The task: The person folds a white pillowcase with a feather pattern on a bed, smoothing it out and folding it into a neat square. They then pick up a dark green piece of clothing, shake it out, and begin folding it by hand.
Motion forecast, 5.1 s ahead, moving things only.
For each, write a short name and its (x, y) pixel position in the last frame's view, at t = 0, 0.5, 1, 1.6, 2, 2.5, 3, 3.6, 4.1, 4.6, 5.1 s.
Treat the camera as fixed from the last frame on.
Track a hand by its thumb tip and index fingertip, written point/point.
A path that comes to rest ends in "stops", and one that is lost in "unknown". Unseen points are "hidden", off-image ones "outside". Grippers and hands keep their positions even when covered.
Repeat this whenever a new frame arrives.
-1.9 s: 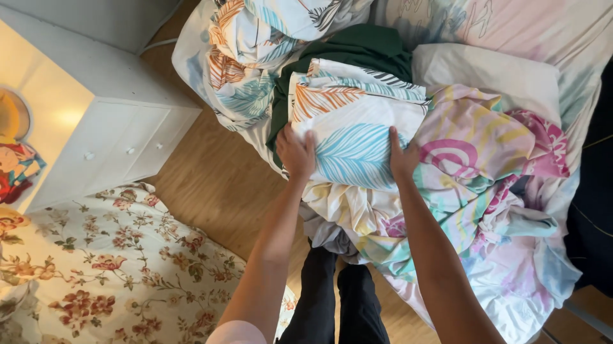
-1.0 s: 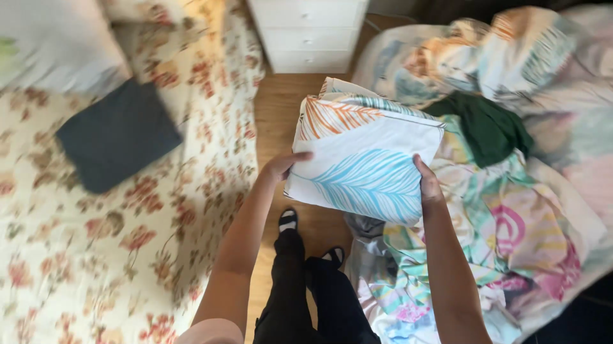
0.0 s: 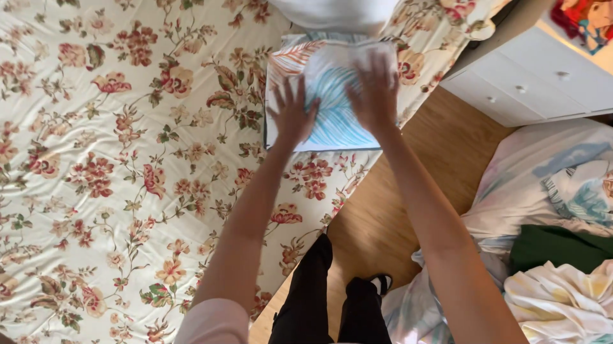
folded white feather-pattern pillowcase: (330, 94) (301, 72) (301, 72) (301, 72) (301, 72) (301, 72) (301, 72) (301, 72) hidden hidden hidden
dark green cloth: (560, 248) (560, 248) (560, 248) (560, 248) (560, 248) (560, 248) (560, 248) (591, 265) outside outside outside
left hand: (318, 99)/(300, 76) (321, 100)/(297, 71) (312, 109)/(292, 82) (332, 98)/(338, 70) (296, 65)/(271, 43) (306, 72)/(286, 52) (522, 228)/(539, 202) (547, 302)/(558, 283) outside outside outside
right hand: (348, 84)/(356, 60) (330, 102)/(351, 72) (329, 119)/(350, 91) (332, 100)/(339, 74) (320, 92)/(345, 69) (387, 155)/(407, 138) (528, 262)/(553, 268) (574, 296)/(566, 300) outside outside outside

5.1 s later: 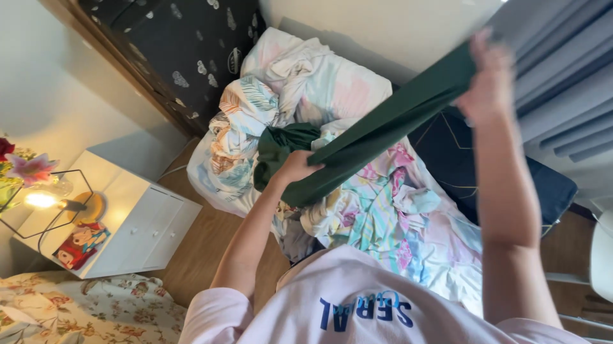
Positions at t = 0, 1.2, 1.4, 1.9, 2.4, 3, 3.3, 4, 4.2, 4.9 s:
dark green cloth: (350, 148) (294, 209) (310, 221) (293, 208) (316, 338) (349, 220) (356, 238) (355, 211) (382, 233) (369, 246)
left hand: (320, 167)/(319, 161) (336, 201)/(324, 193) (298, 193)/(287, 190) (348, 176)/(341, 182) (389, 127)/(386, 123) (360, 178)/(348, 164) (375, 165)/(373, 166) (281, 151)/(284, 148) (294, 127)/(298, 112) (417, 190)/(416, 172)
right hand: (490, 36)/(481, 47) (336, 197)/(345, 197) (402, 175)/(401, 173) (341, 193)/(338, 171) (403, 103)/(403, 109) (422, 151)/(434, 166) (415, 151)/(428, 168) (434, 152)/(442, 166) (476, 139)/(471, 154) (420, 172)/(407, 166)

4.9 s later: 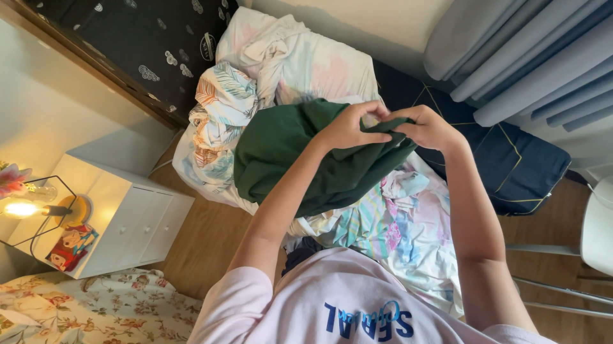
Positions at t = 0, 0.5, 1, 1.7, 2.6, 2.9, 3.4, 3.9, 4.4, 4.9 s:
dark green cloth: (316, 162) (313, 161) (346, 156) (336, 153) (326, 170) (337, 152) (334, 137) (304, 180) (310, 164) (286, 148)
left hand: (393, 140)/(391, 122) (363, 124)/(362, 121) (279, 162)/(273, 162) (325, 99)/(321, 86) (332, 150)/(338, 139) (284, 116)/(289, 105) (273, 97)/(273, 96) (312, 157)/(307, 157) (273, 150)/(278, 143) (147, 84)/(131, 72)
right hand: (398, 125)/(384, 121) (408, 106)/(399, 107) (524, 87)/(522, 92) (400, 116)/(420, 76) (416, 104)/(431, 123) (429, 92)/(437, 115) (457, 59)/(459, 86) (317, 159)/(332, 158) (382, 108)/(402, 110) (371, 82)/(374, 93)

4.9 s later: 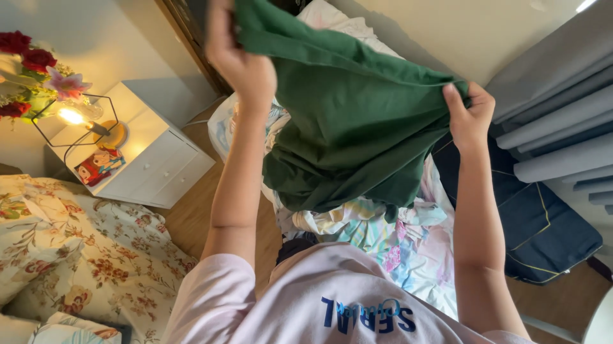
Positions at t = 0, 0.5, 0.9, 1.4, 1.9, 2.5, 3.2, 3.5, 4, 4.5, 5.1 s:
dark green cloth: (350, 124) (329, 170) (333, 159) (332, 138) (332, 174) (331, 170) (349, 161) (348, 157) (351, 150) (370, 131) (389, 138)
left hand: (254, 16)/outside (326, 137)/(325, 127) (301, 144)/(302, 138) (156, 49)/(136, 59) (267, 117)/(270, 111) (218, 63)/(229, 71) (363, 94)/(356, 67) (400, 102)/(404, 96) (398, 84)/(392, 73) (307, 132)/(303, 118) (308, 184)/(296, 181)
right hand: (451, 89)/(450, 101) (329, 139)/(333, 134) (368, 105)/(367, 109) (430, 87)/(427, 93) (368, 106)/(367, 93) (368, 106)/(352, 96) (422, 82)/(416, 75) (407, 91)/(406, 82) (420, 72)/(436, 42) (472, 69)/(473, 54) (577, 40)/(585, 27)

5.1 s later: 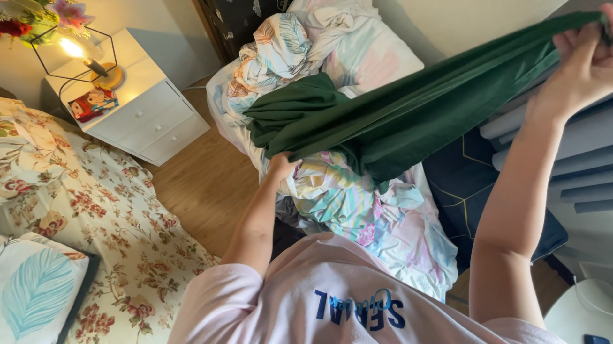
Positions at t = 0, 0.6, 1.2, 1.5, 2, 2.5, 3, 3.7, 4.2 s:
dark green cloth: (388, 119) (352, 123) (350, 109) (357, 103) (357, 112) (367, 114) (360, 143) (363, 104) (365, 111)
left hand: (302, 160)/(291, 157) (322, 66)/(326, 56) (304, 129)/(290, 118) (260, 91)/(268, 85) (304, 69)/(312, 53) (285, 100)/(292, 85) (269, 94)/(265, 76) (262, 95)/(265, 81) (249, 121)/(244, 119)
right hand: (595, 26)/(606, 11) (369, 102)/(386, 70) (413, 44)/(405, 39) (451, 49)/(445, 42) (462, 39)/(451, 62) (526, 30)/(518, 52) (502, 72)/(509, 82) (476, 17)/(466, 24) (515, 29)/(500, 45)

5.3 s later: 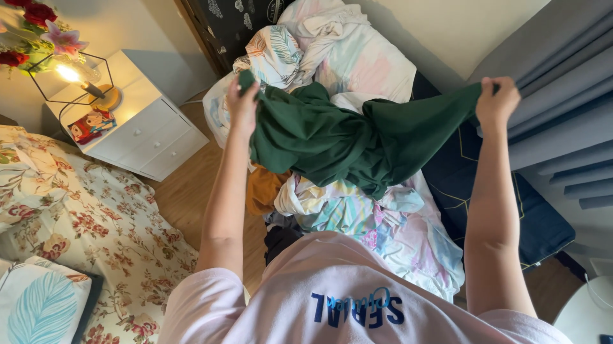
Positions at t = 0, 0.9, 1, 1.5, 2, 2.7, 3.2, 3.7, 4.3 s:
dark green cloth: (350, 139) (331, 146) (329, 145) (326, 150) (322, 150) (322, 152) (315, 147) (336, 141) (346, 142)
left hand: (259, 85)/(244, 70) (346, 98)/(342, 87) (345, 98)/(341, 88) (347, 102)/(347, 93) (345, 105)/(342, 93) (346, 105)/(342, 99) (353, 108)/(346, 117) (325, 148)/(317, 151) (363, 126)/(362, 119)
right hand: (487, 79)/(492, 83) (353, 108)/(352, 96) (351, 106)/(354, 98) (351, 104)/(355, 102) (344, 103)/(348, 97) (348, 107)/(349, 103) (345, 93)/(352, 92) (418, 51)/(429, 52) (465, 48)/(471, 53)

